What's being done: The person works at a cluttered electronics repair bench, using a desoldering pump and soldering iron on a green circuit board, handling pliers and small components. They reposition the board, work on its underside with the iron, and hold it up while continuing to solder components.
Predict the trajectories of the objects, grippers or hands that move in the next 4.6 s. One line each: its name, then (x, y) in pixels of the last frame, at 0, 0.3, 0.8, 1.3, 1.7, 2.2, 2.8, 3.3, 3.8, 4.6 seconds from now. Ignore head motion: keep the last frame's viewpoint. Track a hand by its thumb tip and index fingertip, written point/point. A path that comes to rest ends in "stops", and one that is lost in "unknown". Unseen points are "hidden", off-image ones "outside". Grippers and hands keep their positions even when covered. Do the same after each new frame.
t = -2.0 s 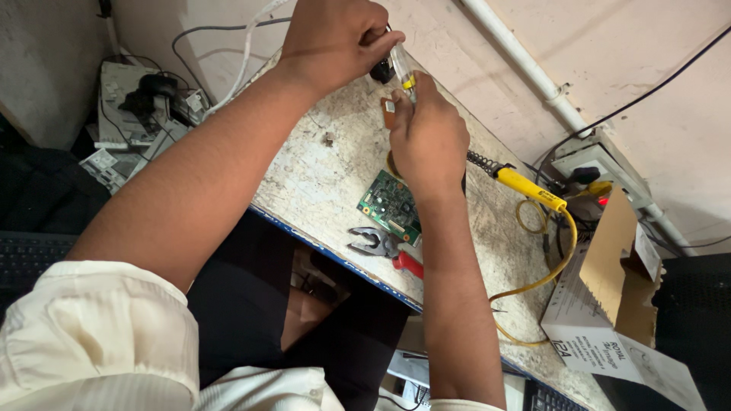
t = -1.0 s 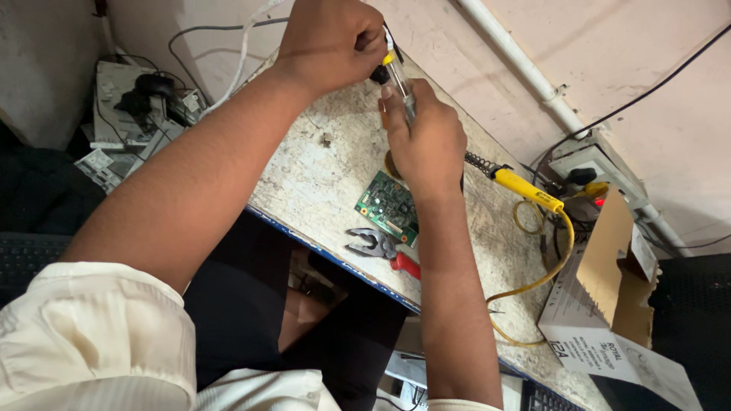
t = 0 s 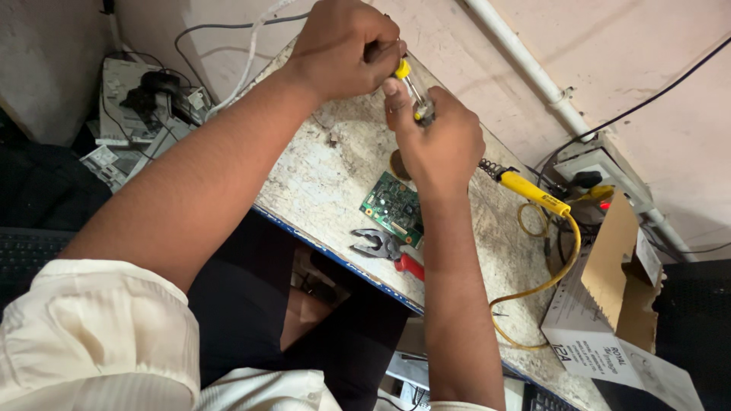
clear desoldering pump with yellow ends: (420, 108) (425, 111) (480, 121) (482, 122) (482, 112) (478, 110) (453, 102) (445, 94) (444, 86) (447, 78)
left hand: (401, 48)/(376, 60) (409, 46)/(390, 58) (404, 60)/(381, 64) (404, 58)/(382, 64) (404, 59)/(383, 64) (403, 63)/(379, 67) (404, 64)/(382, 68) (402, 64)/(382, 66) (423, 77)/(403, 72) (417, 77)/(395, 96)
right hand: (386, 84)/(420, 121) (394, 86)/(416, 130) (546, 92)/(471, 127) (555, 103)/(472, 131) (526, 82)/(495, 86) (514, 79)/(499, 88) (486, 73)/(463, 60) (458, 69)/(451, 53) (464, 69)/(471, 50) (465, 72)/(459, 48)

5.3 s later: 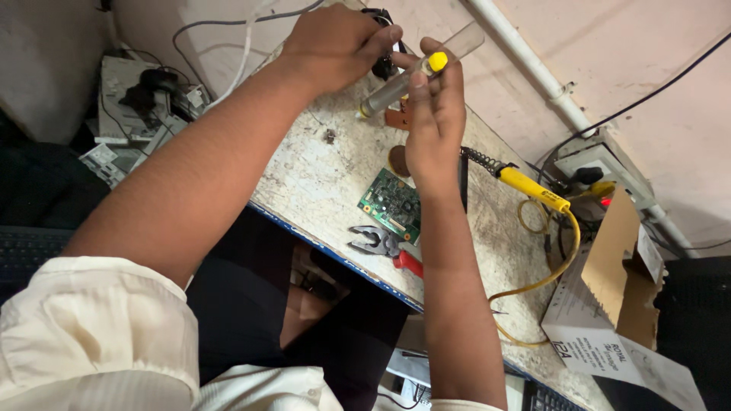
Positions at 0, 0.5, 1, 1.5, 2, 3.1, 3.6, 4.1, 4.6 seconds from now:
clear desoldering pump with yellow ends: (418, 72) (424, 74) (431, 80) (452, 88) (453, 113) (456, 102) (447, 100) (440, 99) (439, 99)
right hand: (417, 76)/(423, 45) (429, 71)/(423, 52) (438, 70)/(428, 55) (484, 67)/(444, 56) (526, 75)/(446, 119) (476, 70)/(468, 80) (480, 61)/(451, 63) (466, 61)/(440, 53) (459, 62)/(438, 54)

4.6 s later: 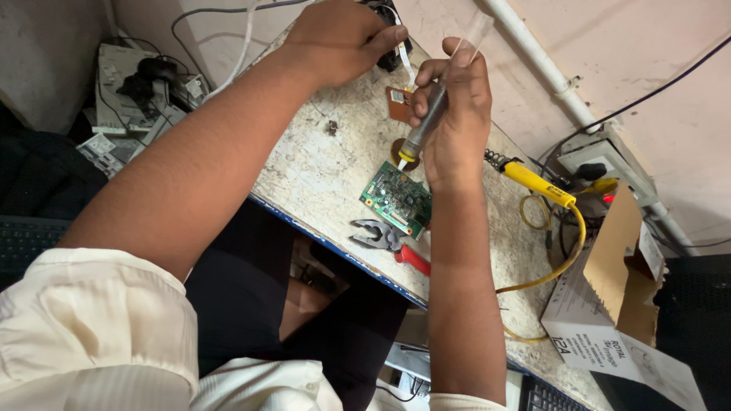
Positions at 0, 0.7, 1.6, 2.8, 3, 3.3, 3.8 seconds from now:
clear desoldering pump with yellow ends: (443, 91) (439, 92) (439, 91) (458, 110) (459, 109) (457, 106) (456, 102)
right hand: (464, 54)/(443, 45) (466, 54)/(440, 43) (468, 54)/(446, 38) (499, 58)/(462, 69) (500, 59)/(472, 49) (485, 70)/(490, 45) (499, 62)/(462, 58)

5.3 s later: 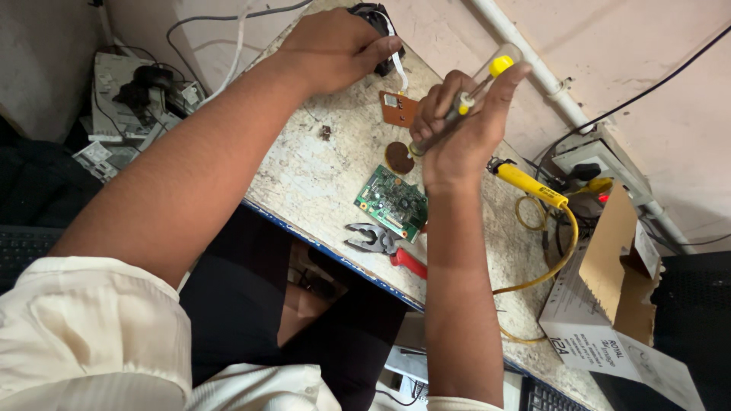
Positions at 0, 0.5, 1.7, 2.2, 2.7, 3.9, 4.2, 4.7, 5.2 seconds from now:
clear desoldering pump with yellow ends: (461, 105) (474, 100) (460, 91) (460, 91) (462, 92) (471, 101) (434, 92) (468, 131) (574, 265)
left hand: (396, 45)/(373, 62) (397, 47)/(368, 62) (396, 46)/(376, 64) (397, 47)/(378, 61) (396, 46)/(375, 61) (397, 47)/(374, 64) (395, 48)/(374, 66) (389, 50)/(359, 60) (383, 51)/(356, 73)
right hand: (532, 74)/(451, 118) (507, 66)/(476, 70) (498, 62)/(463, 53) (495, 60)/(461, 56) (508, 66)/(457, 66) (507, 73)/(474, 79) (452, 62)/(451, 64) (450, 128)/(475, 115) (568, 258)/(580, 249)

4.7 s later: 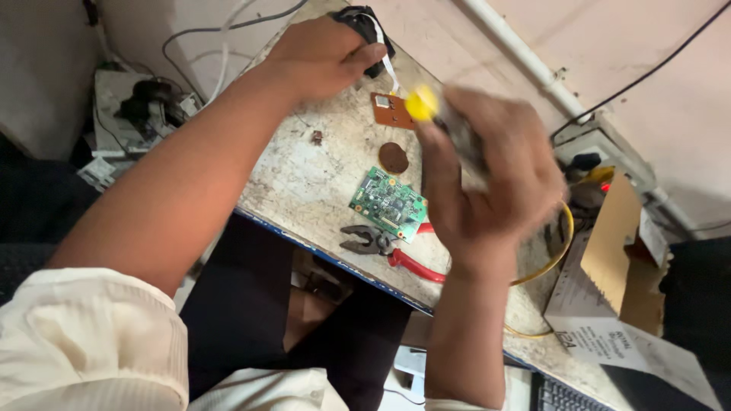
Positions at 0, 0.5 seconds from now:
clear desoldering pump with yellow ends: (455, 129) (578, 258)
right hand: (437, 127)/(461, 113) (571, 251)/(583, 242)

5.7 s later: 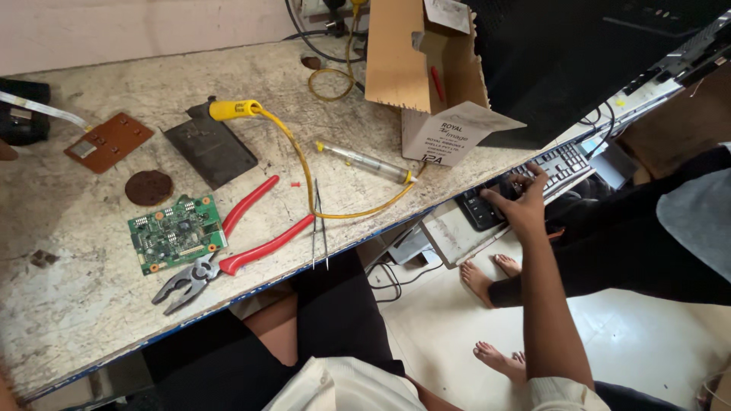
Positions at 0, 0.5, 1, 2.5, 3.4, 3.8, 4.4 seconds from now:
yellow soldering iron: (226, 110) (226, 110) (226, 110) (226, 110) (246, 108) (341, 77) (378, 73)
right hand: (487, 195)/(527, 168) (512, 203)/(540, 175) (579, 174)/(581, 170) outside (281, 128)/(267, 110) (364, 78)/(355, 68) (390, 68)/(386, 52)

